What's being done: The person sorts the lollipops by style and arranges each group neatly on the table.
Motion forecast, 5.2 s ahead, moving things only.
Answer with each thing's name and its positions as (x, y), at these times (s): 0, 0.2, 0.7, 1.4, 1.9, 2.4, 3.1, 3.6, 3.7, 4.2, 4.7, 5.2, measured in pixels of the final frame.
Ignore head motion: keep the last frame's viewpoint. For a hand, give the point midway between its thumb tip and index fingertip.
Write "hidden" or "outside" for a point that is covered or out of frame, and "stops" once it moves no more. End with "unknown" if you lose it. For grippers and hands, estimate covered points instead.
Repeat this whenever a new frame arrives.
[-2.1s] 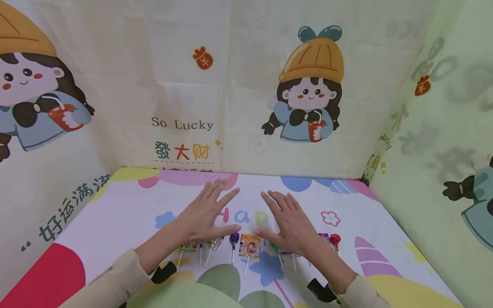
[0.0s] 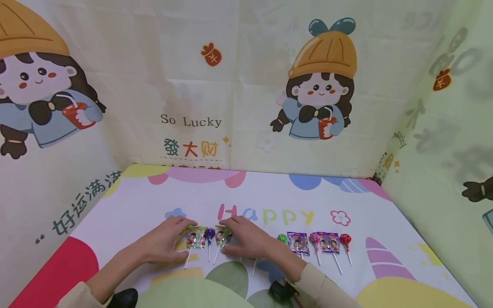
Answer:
lollipop in flat green packet: (195, 238) (195, 237) (195, 237) (195, 237) (199, 232) (199, 211) (193, 194) stops
lollipop in flat green packet: (223, 236) (223, 236) (223, 236) (223, 236) (224, 235) (224, 235) (224, 234) (224, 234) (224, 234) (224, 234) (225, 233) (226, 224)
left hand: (190, 242) (190, 242) (192, 244) (193, 243) (194, 236) (193, 216) (189, 197) stops

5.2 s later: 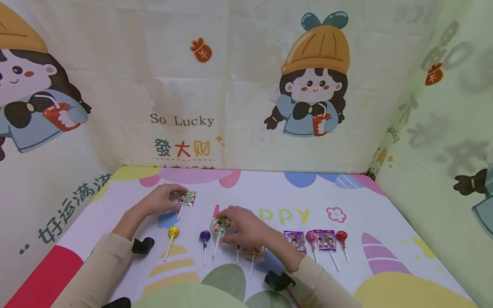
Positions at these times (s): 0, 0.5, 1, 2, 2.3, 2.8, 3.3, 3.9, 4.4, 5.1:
lollipop in flat green packet: (221, 226) (221, 210) (213, 200) (206, 198) stops
right hand: (217, 232) (214, 214) (208, 205) (201, 202) (202, 203) (201, 202) (201, 197) (209, 198) (215, 208) (229, 223)

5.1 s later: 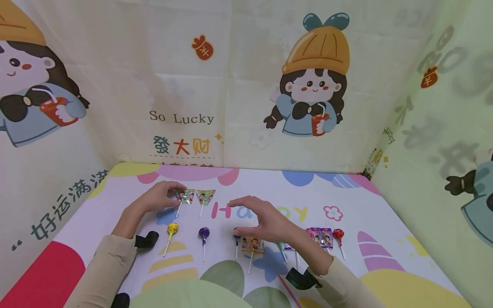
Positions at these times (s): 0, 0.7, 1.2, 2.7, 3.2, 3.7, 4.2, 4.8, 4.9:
right hand: (230, 220) (243, 230) (249, 239) (251, 247) (250, 247) (250, 245) (251, 244) stops

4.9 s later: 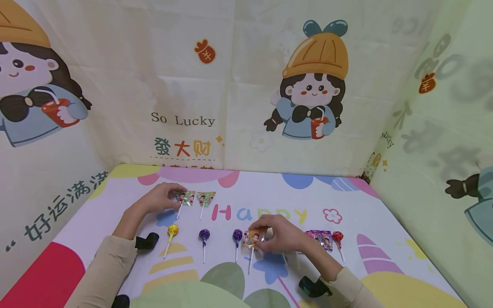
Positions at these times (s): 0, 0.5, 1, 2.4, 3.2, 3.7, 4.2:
lollipop in flat orange packet: (253, 239) (252, 229) (243, 214) (228, 202) stops
right hand: (251, 242) (248, 232) (238, 218) (225, 203) (224, 200) stops

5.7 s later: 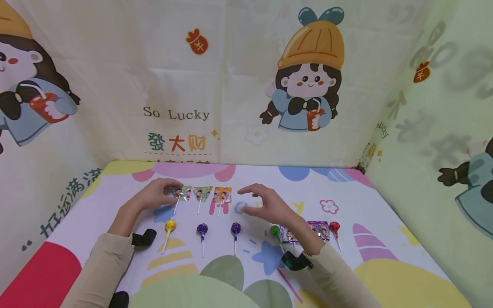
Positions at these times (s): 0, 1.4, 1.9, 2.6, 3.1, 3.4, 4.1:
right hand: (238, 203) (270, 220) (280, 224) (293, 233) stops

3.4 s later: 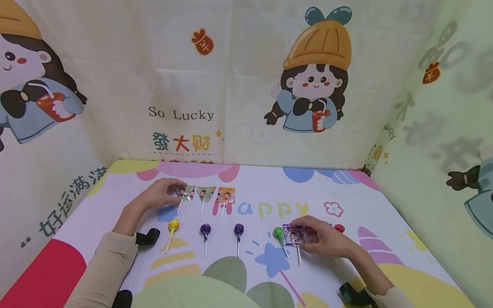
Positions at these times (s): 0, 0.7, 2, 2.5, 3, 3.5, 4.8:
lollipop in flat purple packet: (293, 234) (294, 234) (293, 229) (293, 229) (293, 229) (292, 229) (295, 221)
right hand: (296, 239) (294, 238) (293, 237) (292, 238) (292, 239) (293, 238) (295, 225)

